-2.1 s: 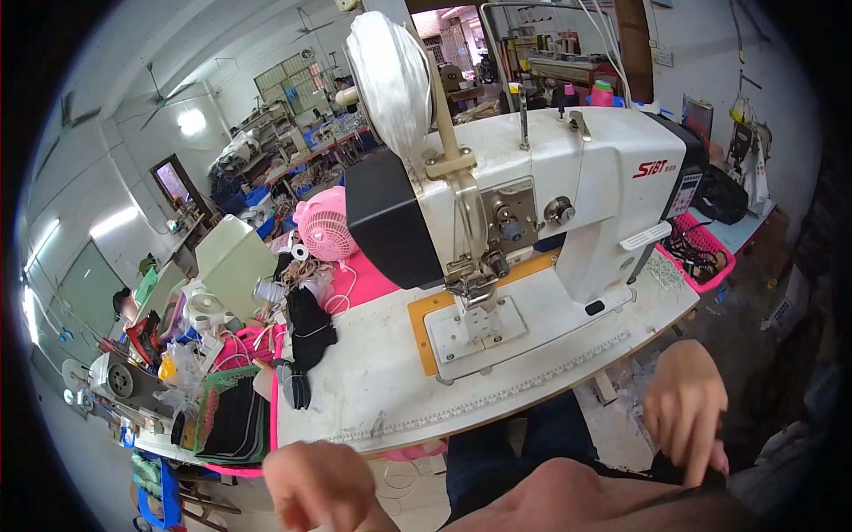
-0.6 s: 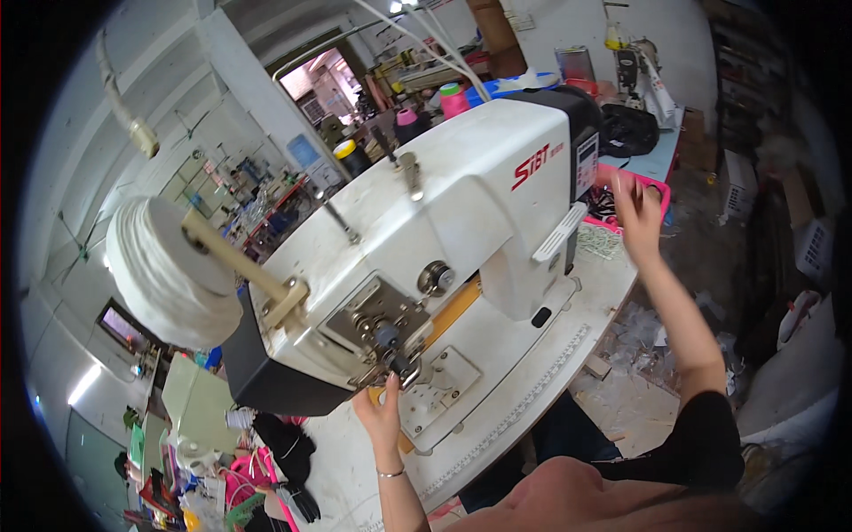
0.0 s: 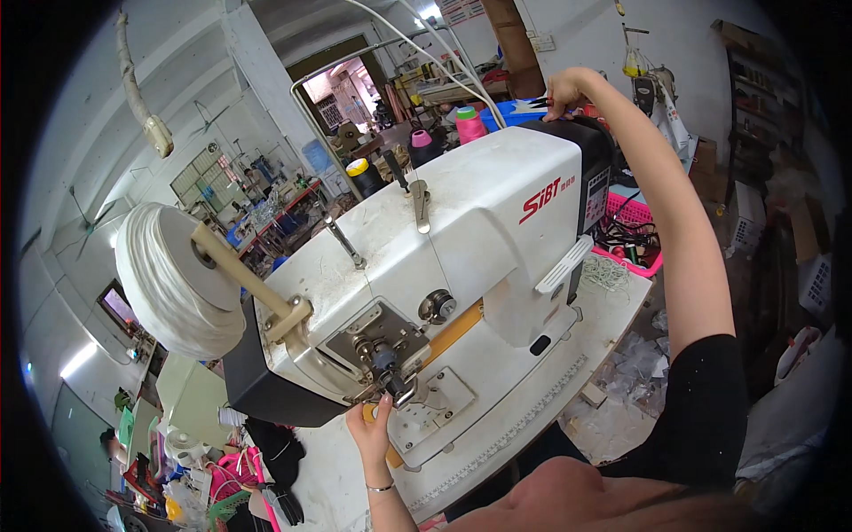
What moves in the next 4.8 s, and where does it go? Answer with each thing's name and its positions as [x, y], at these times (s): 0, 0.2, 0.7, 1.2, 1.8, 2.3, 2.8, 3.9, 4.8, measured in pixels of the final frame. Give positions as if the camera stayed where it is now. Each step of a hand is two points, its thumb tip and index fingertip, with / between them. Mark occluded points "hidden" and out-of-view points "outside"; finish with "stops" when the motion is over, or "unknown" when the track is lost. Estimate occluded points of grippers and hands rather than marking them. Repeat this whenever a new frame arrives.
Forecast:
red-handled thread snips: [535, 104] [537, 108] [542, 105] [511, 200] [452, 355] [420, 382] [399, 395] [490, 351] hidden
left hand: [386, 397]/[382, 399] [386, 400]/[382, 401] [384, 404]/[378, 401] [396, 399]/[385, 390] [422, 477]/[417, 469] [422, 481]/[421, 474] [414, 474]/[408, 466] [399, 398]/[394, 398] [391, 392]/[385, 397]
right hand: [551, 124]/[560, 117] [551, 124]/[563, 116] [555, 122]/[566, 117] [592, 62]/[596, 51] [458, 352]/[456, 351] [435, 379]/[436, 377] [412, 397]/[409, 389] [472, 364]/[464, 347] [475, 350]/[447, 331]

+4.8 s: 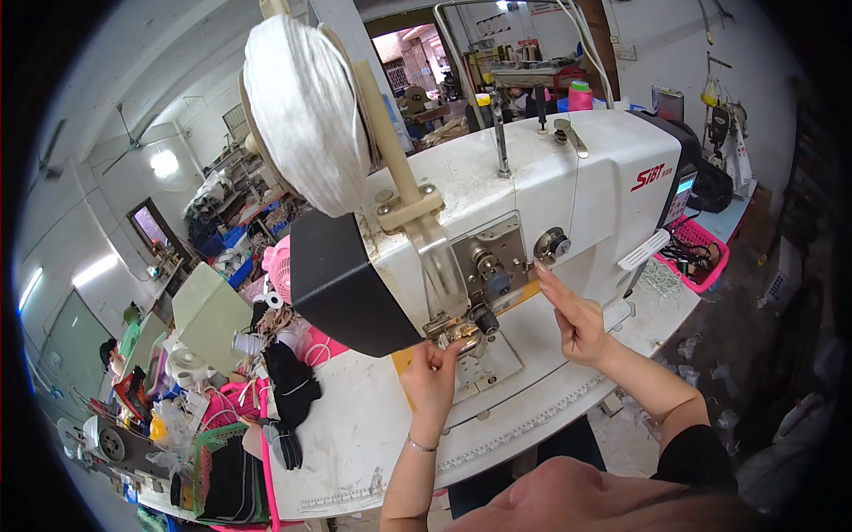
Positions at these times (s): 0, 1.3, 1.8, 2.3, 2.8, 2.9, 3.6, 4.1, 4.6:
red-handled thread snips: hidden [550, 333] [553, 333] [557, 331] [558, 333] [572, 340] [550, 325] stops
left hand: [448, 341]/[440, 346] [304, 477]/[304, 478] [302, 504]/[299, 507] [284, 516]/[282, 518] [411, 398]/[395, 389] [443, 369]/[418, 357] [449, 338]/[445, 338] [478, 360]/[475, 361] [547, 481]/[543, 482]
right hand: [555, 309]/[545, 277] [563, 323]/[533, 273] [564, 321]/[532, 273] [566, 320]/[533, 272] [572, 324]/[538, 273] [579, 321]/[543, 273] [562, 307]/[527, 272] stops

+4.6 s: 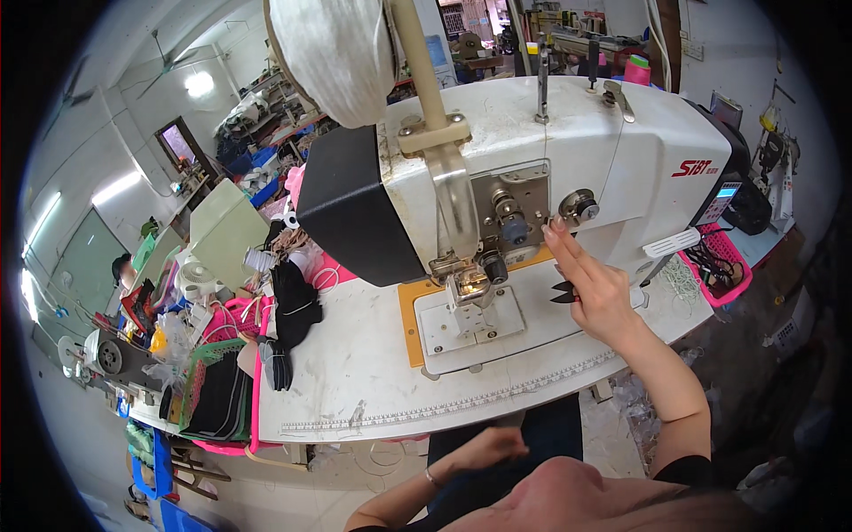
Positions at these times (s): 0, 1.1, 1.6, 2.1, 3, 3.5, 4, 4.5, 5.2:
red-handled thread snips: [566, 293] [570, 296] [565, 296] [564, 297] [564, 298] [563, 298] [564, 299] [564, 299] [521, 364]
left hand: [521, 452]/[517, 452] [455, 323]/[454, 326] [462, 314]/[460, 322] [452, 294]/[440, 284] [445, 287]/[436, 283] [451, 289]/[448, 280] [448, 284]/[446, 281] [447, 298]/[444, 300] [462, 412]/[464, 412]
right hand: [582, 279]/[547, 230] [584, 282]/[552, 232] [582, 281]/[551, 232] [582, 283]/[549, 232] [581, 286]/[549, 233] [580, 286]/[549, 234] [580, 286]/[549, 234] [581, 287]/[549, 232] [579, 293]/[561, 255]

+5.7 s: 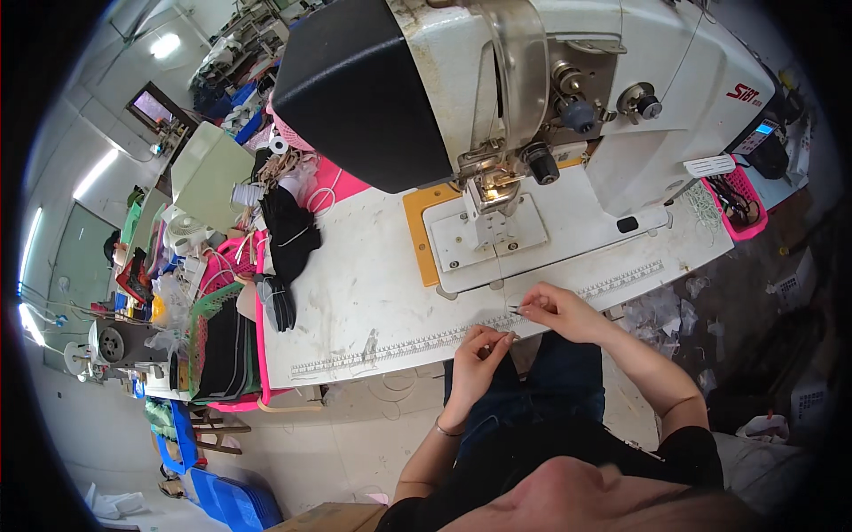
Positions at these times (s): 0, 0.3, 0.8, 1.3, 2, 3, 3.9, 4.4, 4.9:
red-handled thread snips: [527, 310] [520, 282] [527, 208] [566, 274] [559, 269] [574, 281] [563, 277] stops
thin dark sewing thread: [502, 282] [499, 251] [491, 193] [522, 273] [507, 239] hidden hidden hidden hidden
left hand: [508, 340]/[509, 337] [483, 381]/[487, 383] [411, 461]/[413, 461] [488, 287]/[512, 272] [466, 221]/[470, 213] [478, 202]/[479, 189] stops
right hand: [525, 314]/[526, 307] [513, 293]/[513, 281] [504, 201]/[506, 190] [548, 272]/[550, 262] [545, 265]/[547, 258] [556, 275]/[560, 276] [544, 273]/[547, 272] stops

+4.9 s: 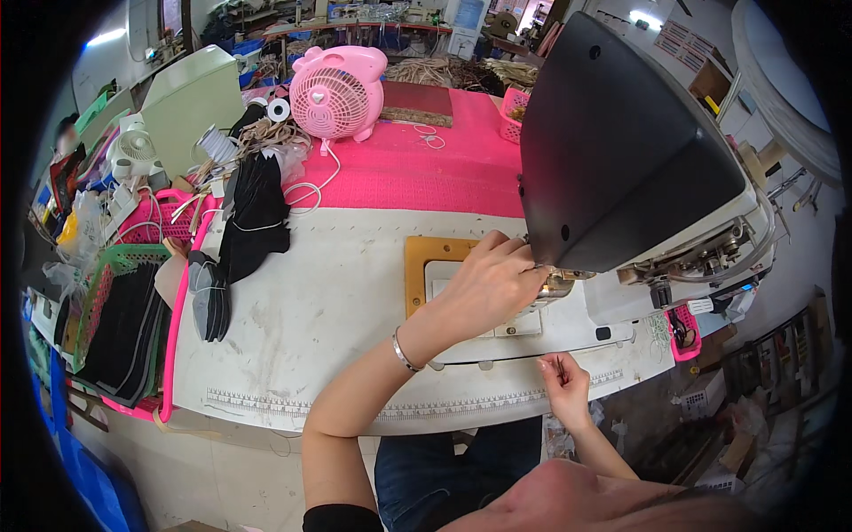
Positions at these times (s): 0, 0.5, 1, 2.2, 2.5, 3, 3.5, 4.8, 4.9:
red-handled thread snips: [558, 371] [557, 370] [557, 370] [556, 368] [555, 368] [553, 369] [554, 370] [574, 295] [574, 295]

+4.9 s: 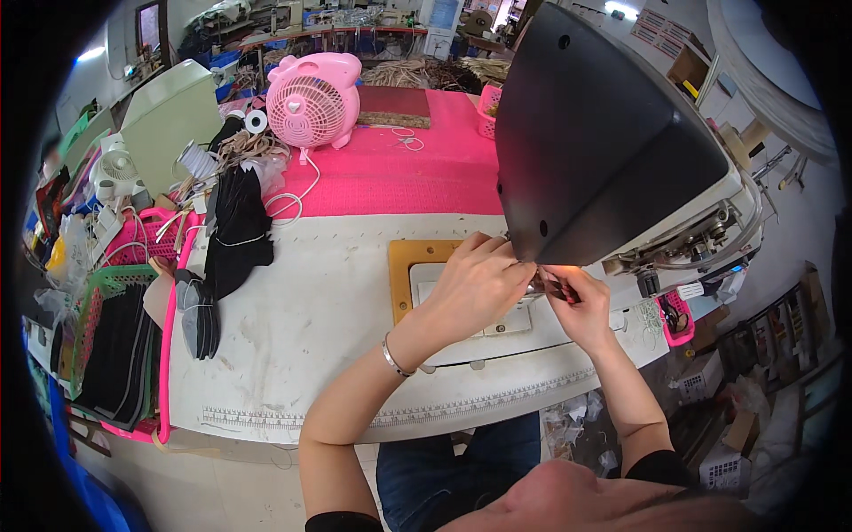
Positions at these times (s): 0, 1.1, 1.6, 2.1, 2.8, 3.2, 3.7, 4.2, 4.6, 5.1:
red-handled thread snips: [560, 289] [582, 359] [558, 333] [542, 311] [545, 311] [544, 306] [492, 370] [530, 408] [560, 436] [488, 471]
bundle of black fabric pieces: [238, 231] [238, 231] [238, 231] [238, 231] [238, 231] [237, 232] [394, 354] [484, 420] [483, 395] [447, 386]
white tie string: [240, 242] [240, 242] [240, 242] [240, 242] [240, 242] [247, 245] [373, 341] [449, 378] [564, 441] [468, 451]
left hand: [523, 280]/[532, 267] [524, 348]/[547, 318] [447, 314]/[455, 275] [489, 271]/[491, 226] [390, 259]/[355, 220] [258, 228]/[221, 203] [383, 332]/[399, 312] [447, 375]/[437, 360] [466, 374]/[460, 356] [406, 372]/[417, 339]
right hand: [547, 287]/[548, 263] [556, 368]/[553, 357] [547, 330]/[543, 325] [539, 307]/[533, 302] [541, 308]/[534, 305] [540, 304]/[532, 303] [474, 376]/[472, 347] [502, 413]/[505, 403] [557, 446]/[554, 438] [496, 463]/[494, 456]

